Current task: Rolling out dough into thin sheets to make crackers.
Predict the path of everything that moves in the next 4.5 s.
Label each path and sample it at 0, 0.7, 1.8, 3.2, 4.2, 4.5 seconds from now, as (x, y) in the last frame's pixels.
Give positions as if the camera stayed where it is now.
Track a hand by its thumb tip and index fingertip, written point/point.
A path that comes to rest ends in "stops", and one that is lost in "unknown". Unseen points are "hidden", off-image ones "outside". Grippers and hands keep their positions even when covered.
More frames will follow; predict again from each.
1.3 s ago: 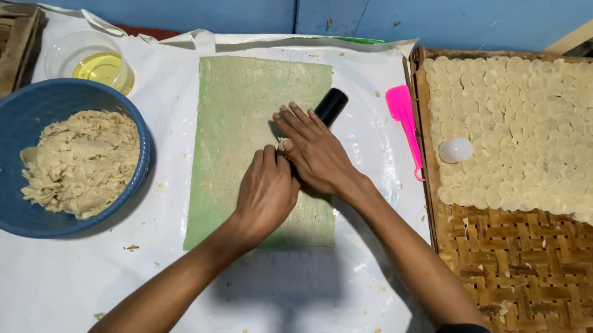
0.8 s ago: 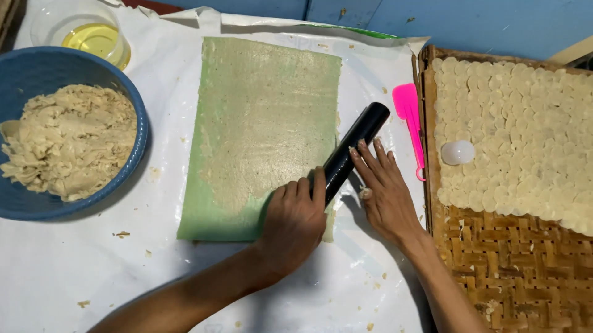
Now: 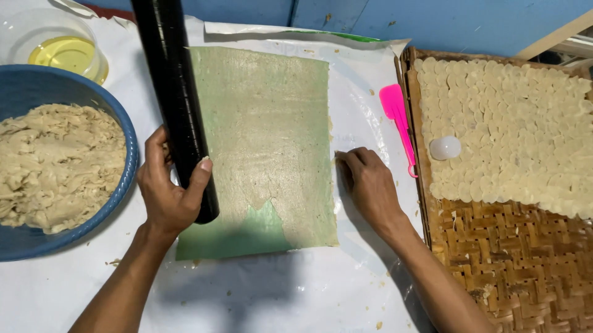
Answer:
black rolling pin: (176, 102) (166, 102) (166, 119) (167, 124) (175, 119) (173, 113)
small scrap of dough: (338, 155) (336, 126) (334, 186) (282, 208) (266, 213) (270, 209)
left hand: (207, 160)/(178, 128) (200, 159)/(167, 128) (198, 159)/(166, 128) (195, 158)/(161, 126) (205, 162)/(173, 129) (207, 162)/(175, 130)
right hand: (347, 166)/(339, 155) (342, 132)/(338, 127) (348, 206)/(337, 193) (288, 207)/(291, 204) (274, 214)/(271, 207) (277, 207)/(277, 206)

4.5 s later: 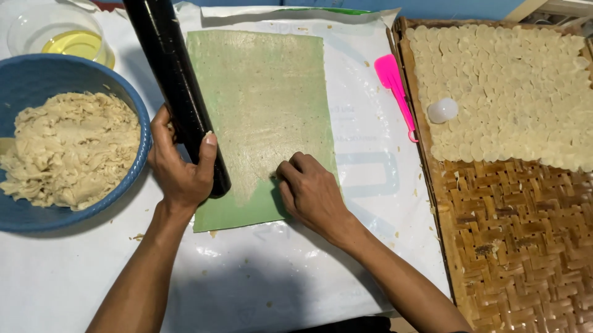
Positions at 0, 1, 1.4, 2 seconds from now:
small scrap of dough: (276, 178) (327, 177) (341, 172) (341, 172)
right hand: (282, 178)/(282, 177) (313, 184)/(313, 186) (324, 195)/(321, 181) (317, 201)/(314, 189)

